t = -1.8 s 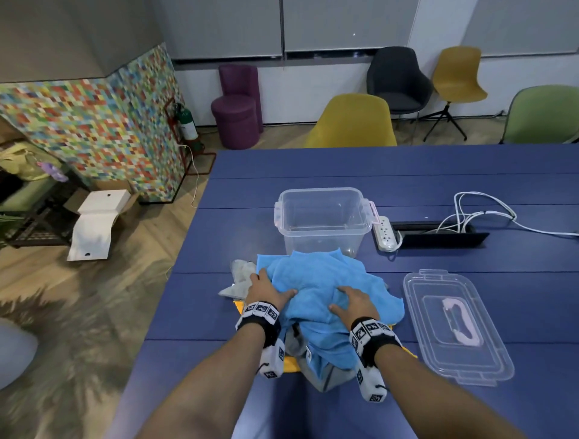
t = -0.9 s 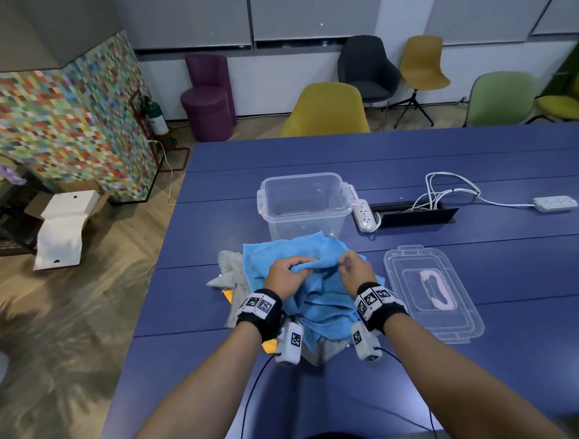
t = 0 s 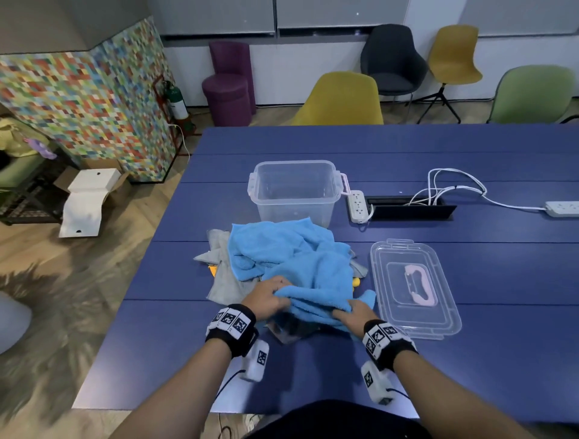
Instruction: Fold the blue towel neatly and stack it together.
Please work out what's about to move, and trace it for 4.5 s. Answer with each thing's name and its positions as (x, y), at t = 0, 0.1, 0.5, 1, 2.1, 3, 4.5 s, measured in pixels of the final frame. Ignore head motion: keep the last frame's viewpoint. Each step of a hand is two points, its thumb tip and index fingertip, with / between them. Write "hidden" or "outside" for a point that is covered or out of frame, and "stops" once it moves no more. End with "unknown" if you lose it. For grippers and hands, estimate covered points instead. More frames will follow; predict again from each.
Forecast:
blue towel: (315, 290) (322, 292) (320, 322) (314, 357) (250, 339) (300, 358) (300, 358)
pile of blue, grey and yellow towels: (276, 258) (276, 258) (276, 258) (276, 258) (276, 258) (284, 267) (206, 260)
left hand: (286, 304)/(292, 299) (291, 297)/(293, 294) (299, 359)/(295, 341) (279, 379)/(274, 371) (226, 329)/(223, 327) (275, 224)/(257, 229) (235, 262)/(205, 243)
right hand: (325, 312)/(329, 311) (326, 313)/(331, 315) (342, 328)/(343, 318) (347, 391)/(350, 373) (281, 336)/(286, 325) (341, 273)/(354, 288) (324, 300)/(329, 309)

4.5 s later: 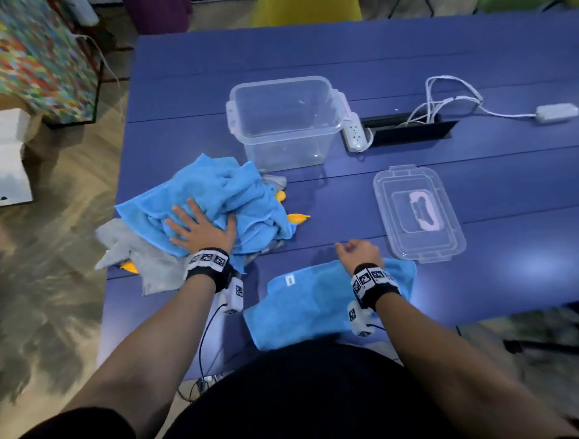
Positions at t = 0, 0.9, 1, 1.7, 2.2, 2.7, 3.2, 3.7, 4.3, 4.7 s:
blue towel: (318, 301) (319, 244) (329, 246) (316, 265) (323, 285) (325, 280) (321, 278) (320, 282) (326, 280) (344, 276)
left hand: (235, 218)/(192, 202) (288, 236)/(277, 229) (314, 251)/(296, 240) (296, 302)/(284, 281) (282, 312)/(276, 296) (268, 266)/(253, 268) (259, 267)/(243, 271) (276, 293)/(251, 292) (285, 277)/(281, 273) (288, 274)/(298, 266)
right hand: (339, 244)/(344, 252) (370, 247)/(372, 249) (376, 263)/(377, 269) (366, 236)/(371, 232) (380, 261)/(384, 267) (389, 255)/(388, 253) (390, 243)/(391, 238) (357, 277)/(355, 259) (345, 266)/(340, 264) (325, 280)/(332, 265)

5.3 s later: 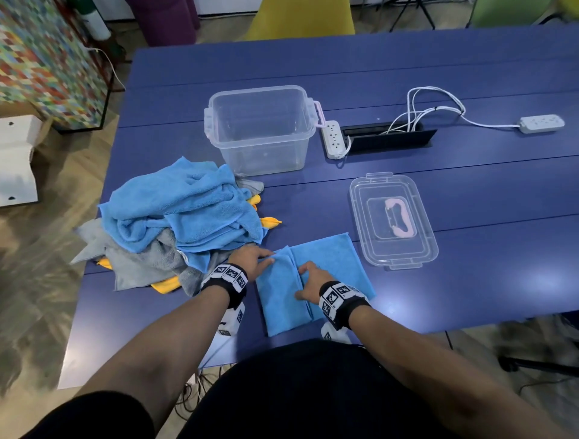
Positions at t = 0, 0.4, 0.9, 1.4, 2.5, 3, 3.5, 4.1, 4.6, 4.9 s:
blue towel: (312, 281) (311, 281) (313, 281) (310, 282) (315, 279) (323, 272) (316, 269) (314, 268) (326, 202) (328, 193)
left hand: (274, 258)/(274, 255) (275, 263)/(264, 260) (291, 263)/(287, 251) (273, 260)/(273, 254) (285, 273)/(298, 263) (303, 246)/(292, 250) (298, 260)/(282, 252) (311, 251)/(299, 241) (319, 182)/(316, 184) (314, 188)/(294, 184)
right hand: (295, 300)/(301, 274) (322, 298)/(318, 296) (341, 272)/(352, 279) (308, 322)/(323, 317) (325, 284)/(318, 278) (343, 286)/(353, 282) (336, 280)/(335, 263) (321, 275)/(332, 262) (333, 207)/(341, 203) (348, 210)/(350, 188)

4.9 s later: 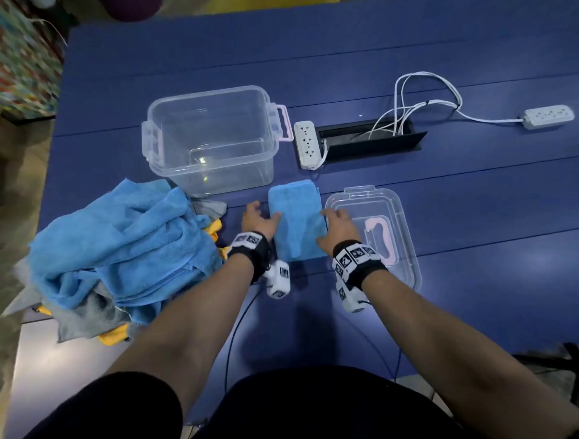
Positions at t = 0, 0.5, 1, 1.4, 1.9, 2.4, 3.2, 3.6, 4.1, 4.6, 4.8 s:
blue towel: hidden hidden hidden (132, 256) (98, 264) (189, 298) (205, 311) (189, 291) (215, 258) (234, 245) (246, 272)
left hand: (282, 212)/(260, 205) (294, 248)/(285, 220) (210, 253)/(213, 247) (103, 267)/(93, 254) (24, 231)/(30, 242) (171, 307)/(164, 312) (144, 293)/(137, 290) (87, 263)/(79, 257) (115, 237)/(100, 215) (121, 238)/(106, 242) (140, 249)/(131, 256)
right hand: (321, 238)/(323, 211) (319, 247)/(319, 235) (274, 264)/(288, 276) (184, 257)/(204, 265) (138, 282)/(136, 238) (238, 267)/(245, 286) (256, 281)/(263, 285) (285, 246)/(286, 241) (317, 240)/(319, 210) (357, 208)/(352, 212) (365, 229)/(359, 231)

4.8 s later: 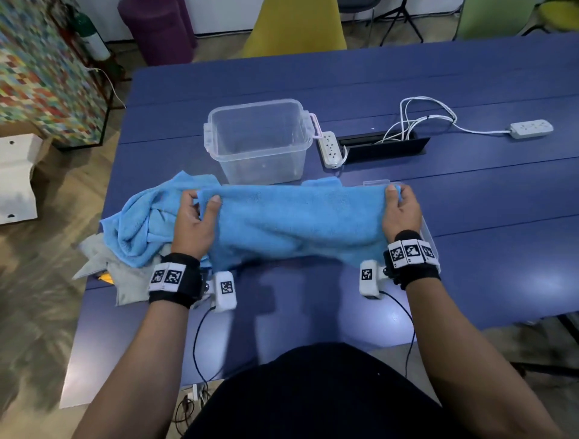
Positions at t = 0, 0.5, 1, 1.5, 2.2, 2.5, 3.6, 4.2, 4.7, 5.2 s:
blue towel: (297, 222) (298, 300) (285, 298) (307, 291) (308, 294) (311, 292) (338, 290) (339, 288) (325, 284) (302, 287)
left hand: (218, 198)/(211, 201) (242, 287)/(228, 293) (227, 286)/(217, 291) (273, 278)/(274, 277) (268, 271)/(255, 262) (274, 273)/(262, 277) (326, 259)/(321, 257) (329, 253)/(313, 255) (325, 266)/(320, 255) (288, 261)/(278, 272)
right hand: (391, 187)/(384, 194) (353, 282)/(358, 277) (334, 278)/(337, 263) (282, 293)/(292, 287) (293, 301)/(304, 295) (274, 316)/(286, 307) (354, 290)/(354, 282) (361, 286)/(369, 280) (331, 282)/(341, 265) (307, 283)/(320, 273)

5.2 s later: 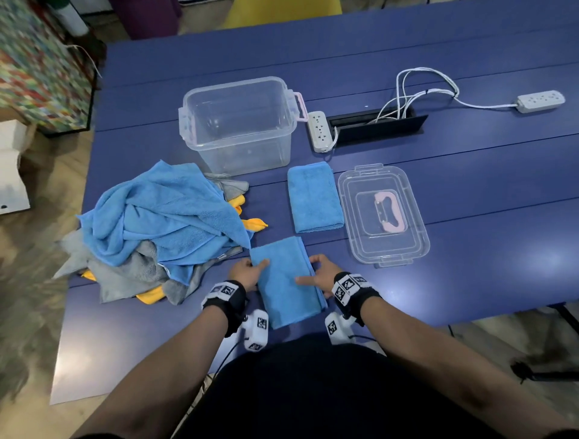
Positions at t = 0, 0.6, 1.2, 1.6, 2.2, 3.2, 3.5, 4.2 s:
blue towel: (288, 281) (314, 198) stops
blue towel: hidden hidden hidden hidden hidden (158, 220) (157, 216) (178, 184)
left hand: (273, 255)/(265, 265) (299, 198)/(290, 189) (306, 194)/(293, 167) (307, 227)/(305, 177) (234, 218)/(236, 209) (156, 244)/(152, 241) (105, 177)/(109, 177) (142, 148)/(135, 132)
right hand: (291, 278)/(307, 266) (330, 201)/(332, 191) (326, 191)/(328, 163) (325, 226)/(322, 180) (286, 264)/(280, 243) (207, 249)/(205, 214) (179, 243)/(189, 223) (215, 136)/(213, 154)

